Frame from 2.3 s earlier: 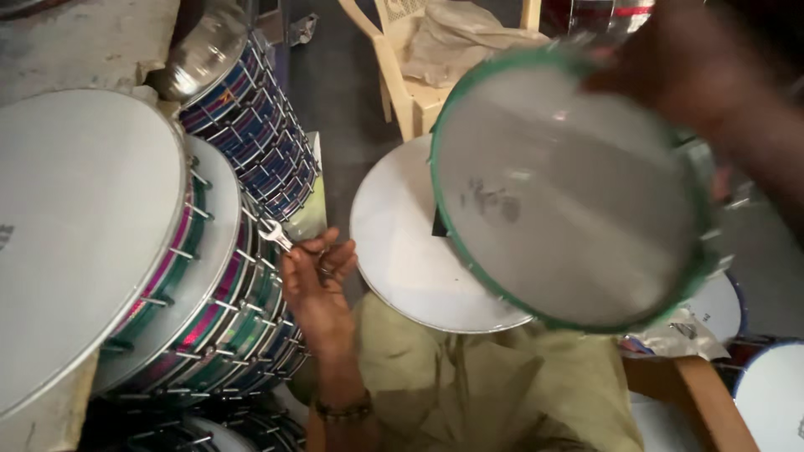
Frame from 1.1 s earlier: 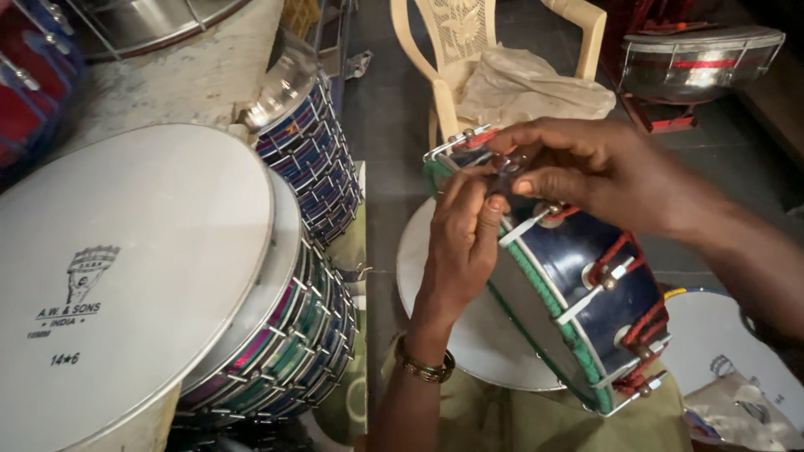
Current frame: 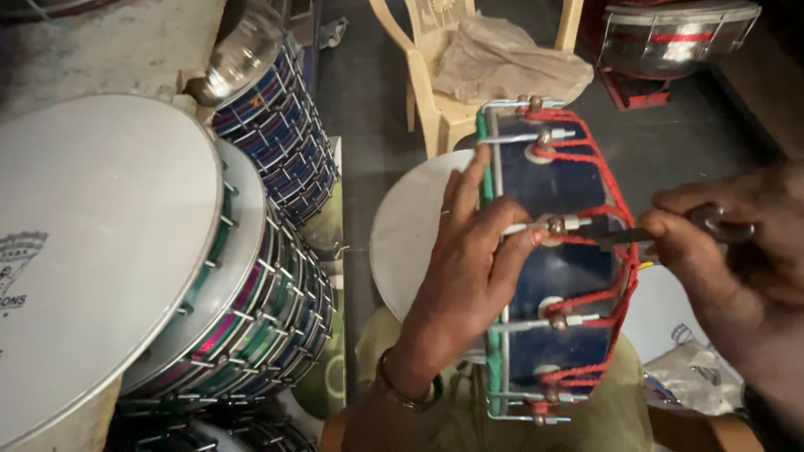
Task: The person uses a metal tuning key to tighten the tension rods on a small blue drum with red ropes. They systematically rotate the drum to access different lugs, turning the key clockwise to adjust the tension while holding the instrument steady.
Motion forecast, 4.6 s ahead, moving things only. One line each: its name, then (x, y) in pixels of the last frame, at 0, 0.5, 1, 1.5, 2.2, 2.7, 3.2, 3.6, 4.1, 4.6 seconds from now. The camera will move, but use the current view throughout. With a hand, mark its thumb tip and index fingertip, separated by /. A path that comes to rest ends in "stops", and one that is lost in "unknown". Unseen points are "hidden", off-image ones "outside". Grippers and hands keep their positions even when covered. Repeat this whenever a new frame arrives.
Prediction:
small blue drum with red ropes: (555, 261) (550, 247) (544, 235) (546, 223) (552, 231) (541, 224) (549, 236) (543, 227) stops
metal tuning wrench: (672, 231) (668, 240) (619, 299) (620, 306) (651, 291) (646, 226) (649, 274) (634, 276) (669, 245) (630, 250)
left hand: (535, 230)/(524, 231) (525, 204)/(533, 186) (529, 188)/(536, 166) (536, 185)/(544, 160) (539, 190)/(546, 167) (531, 187)/(535, 163) (530, 190)/(533, 167) (529, 189)/(532, 162) (534, 194)/(537, 171) (528, 190)/(530, 168)
right hand: (657, 239)/(671, 226) (730, 230)/(694, 258) (630, 357)/(655, 364) (635, 342)/(626, 333) (648, 332)/(682, 349) (649, 206)/(664, 189) (694, 323)/(688, 288) (618, 284)/(639, 256) (726, 208)/(696, 250) (645, 245)/(658, 238)

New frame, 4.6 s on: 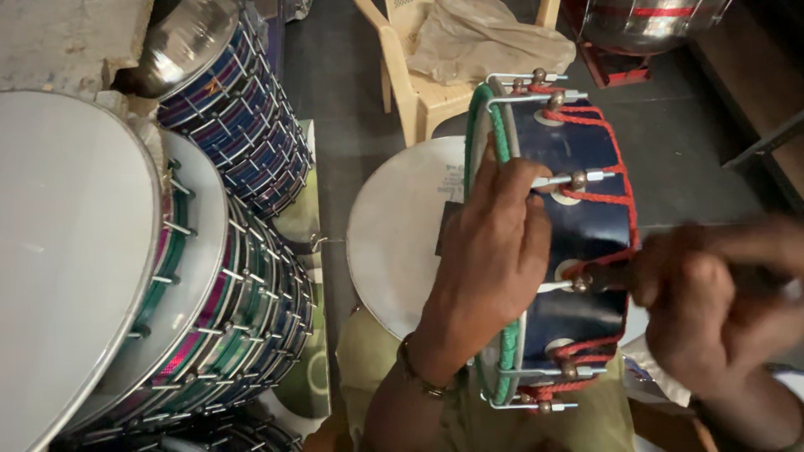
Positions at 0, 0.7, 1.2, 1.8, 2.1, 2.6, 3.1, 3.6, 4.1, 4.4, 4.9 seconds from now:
small blue drum with red ropes: (550, 241) (540, 247) (542, 248) (534, 238) (537, 243) (536, 245) (540, 252) (529, 236) (535, 237) (547, 221) (538, 198)
metal tuning wrench: (660, 274) (628, 298) (590, 198) (663, 256) (601, 207) (603, 293) (600, 224) (586, 287) (652, 234) (662, 303) (615, 317)
left hand: (536, 198)/(539, 172) (515, 200)/(518, 169) (520, 202)/(524, 167) (512, 198)/(517, 165) (502, 196)/(508, 162) (502, 196)/(507, 163) (497, 196)/(503, 165) (491, 190)/(495, 160) (498, 199)/(478, 125) (510, 173)/(521, 110) (520, 152)/(538, 129)
right hand: (679, 271)/(693, 261) (665, 312)/(679, 285) (567, 159)/(557, 136) (668, 240)/(679, 215) (574, 180)/(575, 138) (654, 353)/(647, 326) (579, 198)/(584, 157) (634, 328)/(629, 300) (653, 224)/(662, 194) (765, 351)/(708, 324) (649, 364)/(625, 335)

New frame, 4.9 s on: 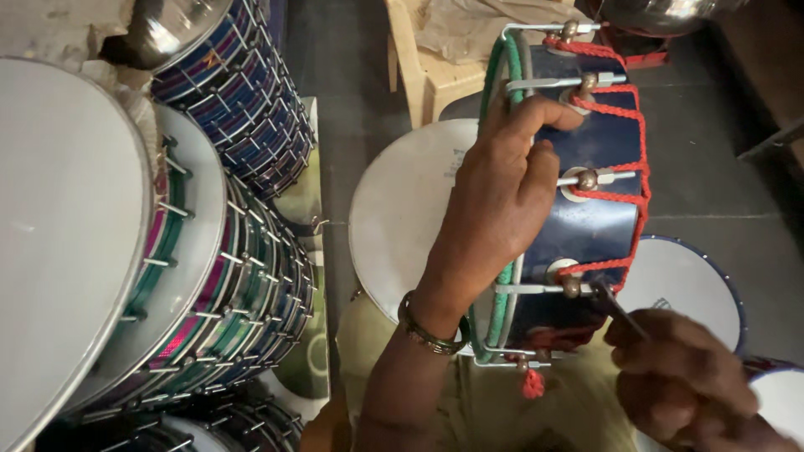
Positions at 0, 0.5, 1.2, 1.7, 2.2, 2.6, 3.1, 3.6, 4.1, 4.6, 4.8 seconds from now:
metal tuning wrench: (634, 328) (663, 236) (645, 317) (691, 273) (664, 283) (642, 216) (668, 218) (647, 303) (639, 201) (637, 292) (669, 266)
left hand: (543, 145)/(566, 120) (557, 157)/(583, 133) (554, 149)/(576, 130) (545, 142)/(567, 126) (537, 129)/(561, 116) (537, 133)/(564, 114) (547, 136)/(569, 121) (536, 126)/(559, 116) (532, 123)/(555, 106) (530, 120)/(550, 107) (532, 116)/(555, 107)
right hand: (670, 381)/(644, 346) (656, 208)/(664, 170) (680, 303)/(668, 334) (742, 268)/(705, 267) (666, 296)/(667, 258) (621, 185)/(626, 147) (655, 183)/(671, 147) (698, 238)/(703, 216) (619, 175)/(635, 127) (700, 298)/(688, 282) (695, 261)/(689, 245)

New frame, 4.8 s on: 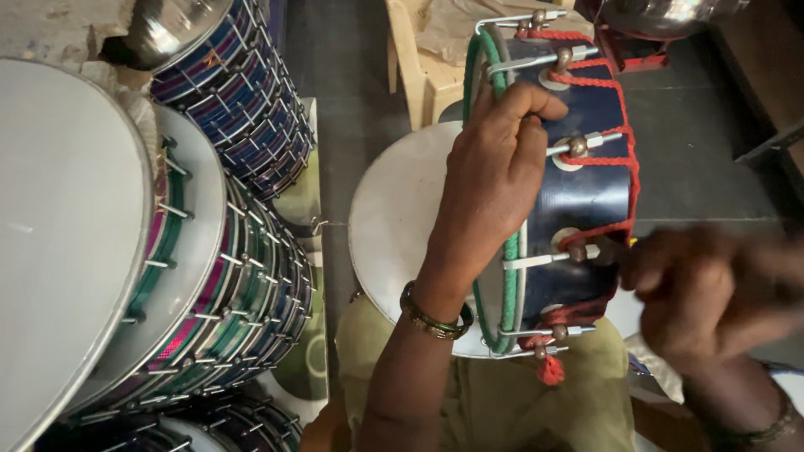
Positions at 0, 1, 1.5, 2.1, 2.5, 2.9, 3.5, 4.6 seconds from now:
small blue drum with red ropes: (549, 186) (545, 190) (543, 196) (531, 189) (538, 189) (537, 187) (545, 185) (534, 181)
metal tuning wrench: (666, 261) (665, 230) (690, 295) (637, 193) (687, 274) (628, 165) (640, 267) (661, 231)
left hand: (532, 116)/(554, 107) (533, 119)/(552, 111) (519, 116)/(540, 104) (511, 105)/(530, 90) (507, 100)/(529, 88) (515, 108)/(536, 98) (525, 101)/(547, 92) (504, 88)/(525, 78)
right hand: (691, 255)/(685, 240) (658, 197)/(685, 166) (711, 296)/(694, 264) (637, 158)/(667, 118) (748, 299)/(713, 265) (611, 115)/(620, 77) (699, 268)/(686, 242) (637, 212)/(661, 196)

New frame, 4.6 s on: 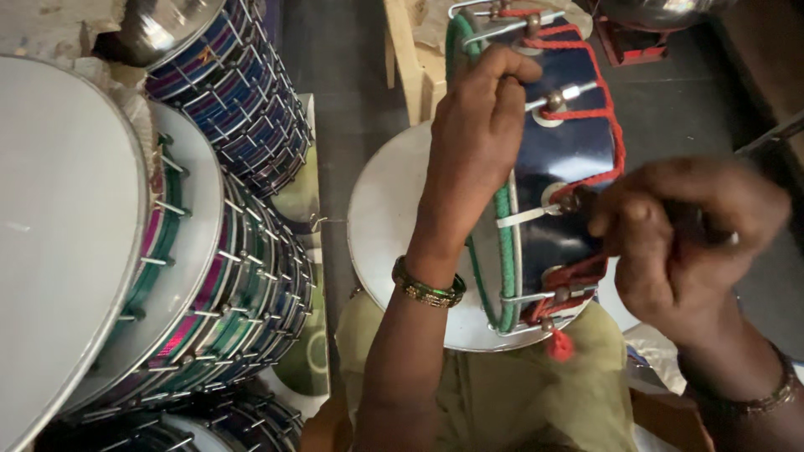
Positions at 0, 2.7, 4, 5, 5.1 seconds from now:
small blue drum with red ropes: (536, 173) (516, 192) (478, 236) (472, 241) (470, 244)
metal tuning wrench: (660, 220) hidden (625, 283) (614, 268) (593, 252)
left hand: (507, 81)/(528, 71) (464, 253)/(452, 245) (493, 321)/(491, 296) (486, 318)/(483, 294) (480, 314)/(477, 293)
right hand: (636, 201)/(660, 185) (600, 314)/(580, 269) (618, 268)/(654, 218) (603, 252)/(636, 217) (581, 228)/(599, 186)

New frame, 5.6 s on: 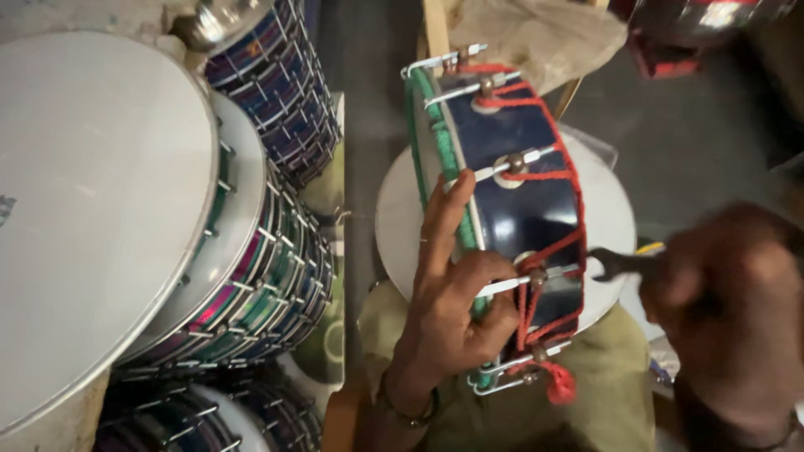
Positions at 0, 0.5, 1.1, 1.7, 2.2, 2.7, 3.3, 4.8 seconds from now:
small blue drum with red ropes: (500, 223) (497, 211) (498, 216) (495, 216) (499, 220) (498, 213) (494, 212) (521, 239)
metal tuning wrench: (653, 267) (631, 361) (629, 257) (613, 315) (613, 235) (612, 318) (610, 331) (615, 238)
left hand: (502, 291)/(502, 276) (503, 299)/(511, 285) (516, 295)/(512, 278) (504, 299)/(510, 282) (500, 308)/(508, 294) (499, 297)/(506, 281) (507, 298)/(513, 280) (505, 305)/(514, 282)
right hand: (697, 259)/(729, 223) (610, 374)/(611, 367) (613, 238)/(643, 199) (656, 345)/(629, 327) (599, 202)/(590, 170) (591, 325)/(580, 325) (587, 362)/(581, 354) (592, 216)/(594, 193)

